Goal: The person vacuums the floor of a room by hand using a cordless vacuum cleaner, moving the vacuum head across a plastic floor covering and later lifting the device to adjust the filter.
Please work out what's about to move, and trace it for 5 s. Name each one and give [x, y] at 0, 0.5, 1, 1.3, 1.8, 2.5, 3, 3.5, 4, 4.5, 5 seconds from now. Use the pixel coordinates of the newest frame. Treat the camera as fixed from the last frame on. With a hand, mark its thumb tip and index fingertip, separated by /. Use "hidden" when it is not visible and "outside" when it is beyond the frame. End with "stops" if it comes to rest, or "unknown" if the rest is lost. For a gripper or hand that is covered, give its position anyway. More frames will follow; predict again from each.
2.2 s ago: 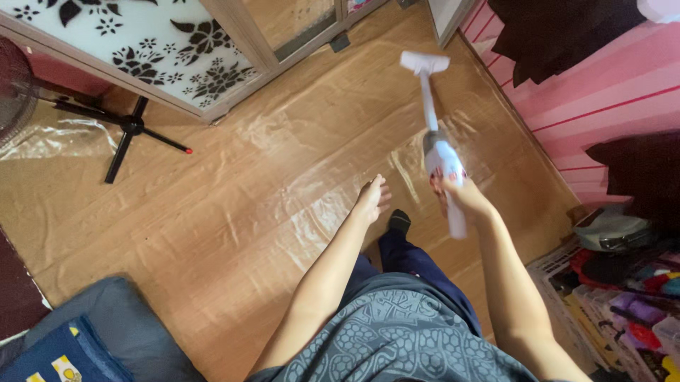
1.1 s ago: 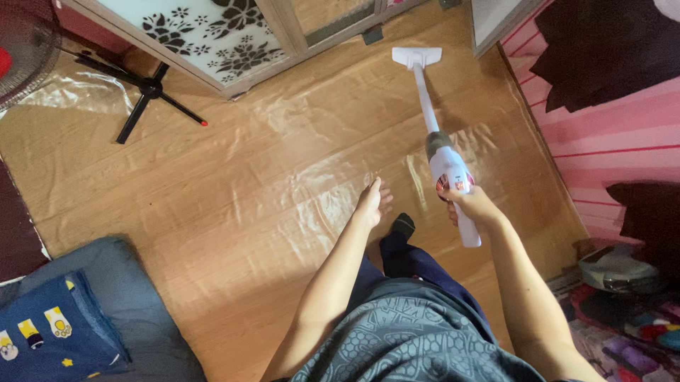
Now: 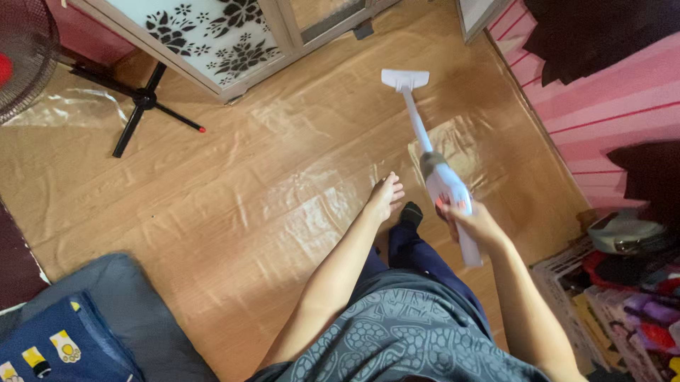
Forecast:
white cordless stick vacuum: [433, 166] [418, 117] [418, 180] [435, 122] [433, 170] [462, 138] [437, 200] [477, 167] [461, 217] [497, 191] [491, 221]
left hand: [393, 174]/[397, 178] [369, 181]/[377, 188] [389, 184]/[393, 190] [380, 187]/[385, 192] [395, 196]/[398, 200] [377, 189]/[380, 194] [402, 195]/[402, 202] [400, 196]/[400, 202] [411, 222]/[410, 228] [423, 207]/[420, 213] [441, 206]/[435, 214]
right hand: [441, 206]/[441, 211] [414, 150]/[416, 157] [410, 230]/[415, 241] [425, 158]/[427, 161] [418, 217]/[421, 226] [445, 161]/[440, 172] [414, 237]/[408, 239] [461, 189]/[452, 198] [445, 247]/[437, 256] [477, 210]/[467, 220] [467, 244]/[455, 254]

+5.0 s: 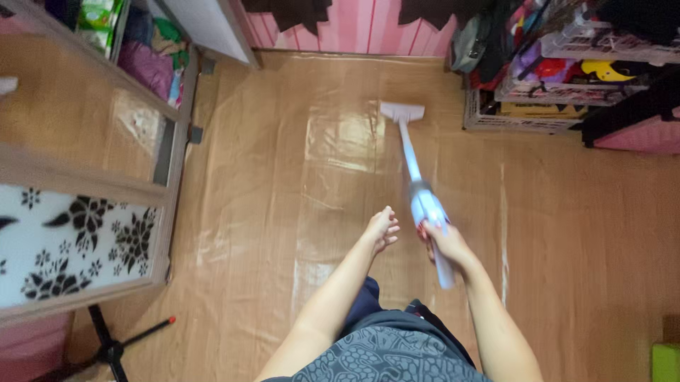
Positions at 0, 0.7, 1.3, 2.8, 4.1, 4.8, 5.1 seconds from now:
white cordless stick vacuum: [420, 191] [451, 142] [451, 175] [451, 154] [437, 232] [403, 150] [409, 186]
left hand: [388, 208]/[394, 214] [398, 203]/[402, 208] [407, 204]/[412, 210] [400, 216]/[405, 220] [400, 239]/[405, 242] [374, 224]/[379, 225] [382, 197]/[387, 199]
right hand: [424, 224]/[427, 239] [451, 164]/[452, 178] [456, 214]/[458, 225] [445, 186]/[447, 196] [444, 273]/[445, 280] [402, 175]/[408, 186] [432, 217]/[437, 224]

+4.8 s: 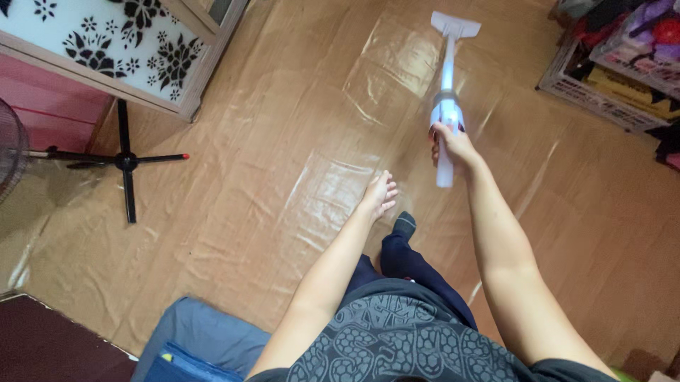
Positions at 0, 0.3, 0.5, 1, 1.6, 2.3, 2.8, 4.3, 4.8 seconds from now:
white cordless stick vacuum: [446, 100] [438, 139] [438, 127] [417, 59] [391, 91] [364, 122] [369, 58] [353, 127] [302, 123]
left hand: [386, 173]/[391, 177] [405, 148]/[409, 153] [404, 145]/[408, 150] [391, 136]/[396, 142] [380, 129]/[387, 135] [364, 135]/[371, 139] [366, 139]/[374, 140] [354, 156]/[363, 155] [340, 176]/[347, 174]
right hand: [434, 128]/[436, 142] [450, 179]/[452, 189] [449, 163]/[458, 176] [422, 84]/[427, 102] [408, 123]/[412, 136] [389, 162]/[397, 169] [387, 78]/[398, 88] [391, 140]/[397, 142] [324, 136]/[337, 139]

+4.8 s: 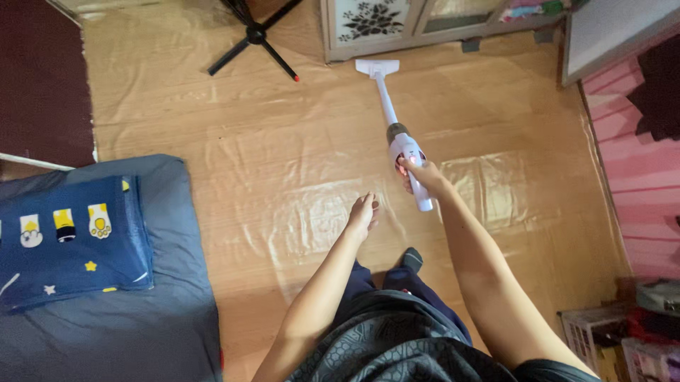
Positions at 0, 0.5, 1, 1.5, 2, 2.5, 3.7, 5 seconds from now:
white cordless stick vacuum: [397, 134] [416, 172] [406, 139] [407, 186] [392, 158] [412, 201] [399, 171] [470, 139]
left hand: [371, 194]/[376, 198] [377, 193]/[380, 196] [373, 202]/[378, 203] [382, 204]/[386, 206] [376, 215]/[380, 215] [396, 222]/[396, 223] [371, 211]/[376, 217] [388, 221]/[393, 223]
right hand: [400, 161]/[404, 173] [435, 215]/[443, 207] [412, 169]/[421, 165] [424, 233]/[434, 215] [404, 192]/[414, 184] [431, 243]/[444, 227] [393, 203]/[397, 202] [467, 169]/[467, 170]

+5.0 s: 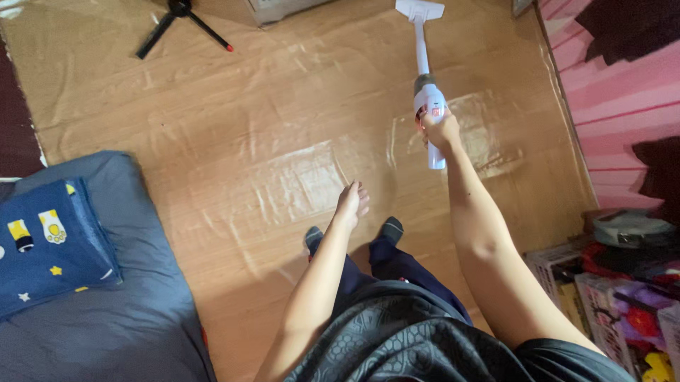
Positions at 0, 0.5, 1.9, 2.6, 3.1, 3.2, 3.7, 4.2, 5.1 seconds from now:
white cordless stick vacuum: [425, 85] [437, 159] [346, 119] [337, 165] [320, 142] [337, 165] [334, 164] [350, 176] [400, 159]
left hand: [355, 181]/[362, 184] [393, 174]/[397, 177] [330, 214]/[335, 212] [330, 201]/[337, 199] [326, 208]/[333, 205] [332, 202]/[339, 199] [343, 205]/[348, 213] [358, 204]/[364, 213] [374, 214]/[380, 216]
right hand: [425, 116]/[426, 118] [432, 211]/[434, 214] [352, 155]/[351, 154] [356, 204]/[359, 192] [330, 169]/[334, 158] [355, 199]/[361, 189] [351, 199]/[360, 189] [365, 215]/[373, 213] [398, 193]/[404, 195]

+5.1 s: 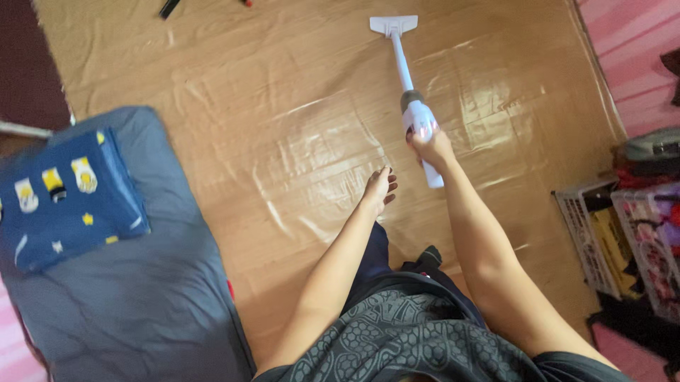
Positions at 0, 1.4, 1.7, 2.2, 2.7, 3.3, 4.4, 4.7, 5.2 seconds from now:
white cordless stick vacuum: [412, 102] [532, 140] [529, 109] [533, 152] [529, 111] [489, 162] [537, 194] [526, 154] [510, 186]
left hand: [387, 167]/[392, 171] [483, 162]/[481, 167] [484, 162]/[482, 167] [479, 165]/[477, 170] [468, 172]/[465, 175] [440, 178]/[441, 185] [474, 201]/[472, 202] [481, 212]/[479, 210] [464, 218]/[462, 214]
right hand: [412, 137]/[418, 140] [530, 187]/[530, 191] [529, 145]/[530, 151] [532, 184]/[530, 183] [523, 135]/[523, 139] [468, 205]/[469, 212] [548, 249]/[545, 246] [541, 197]/[534, 191] [525, 229]/[516, 221]

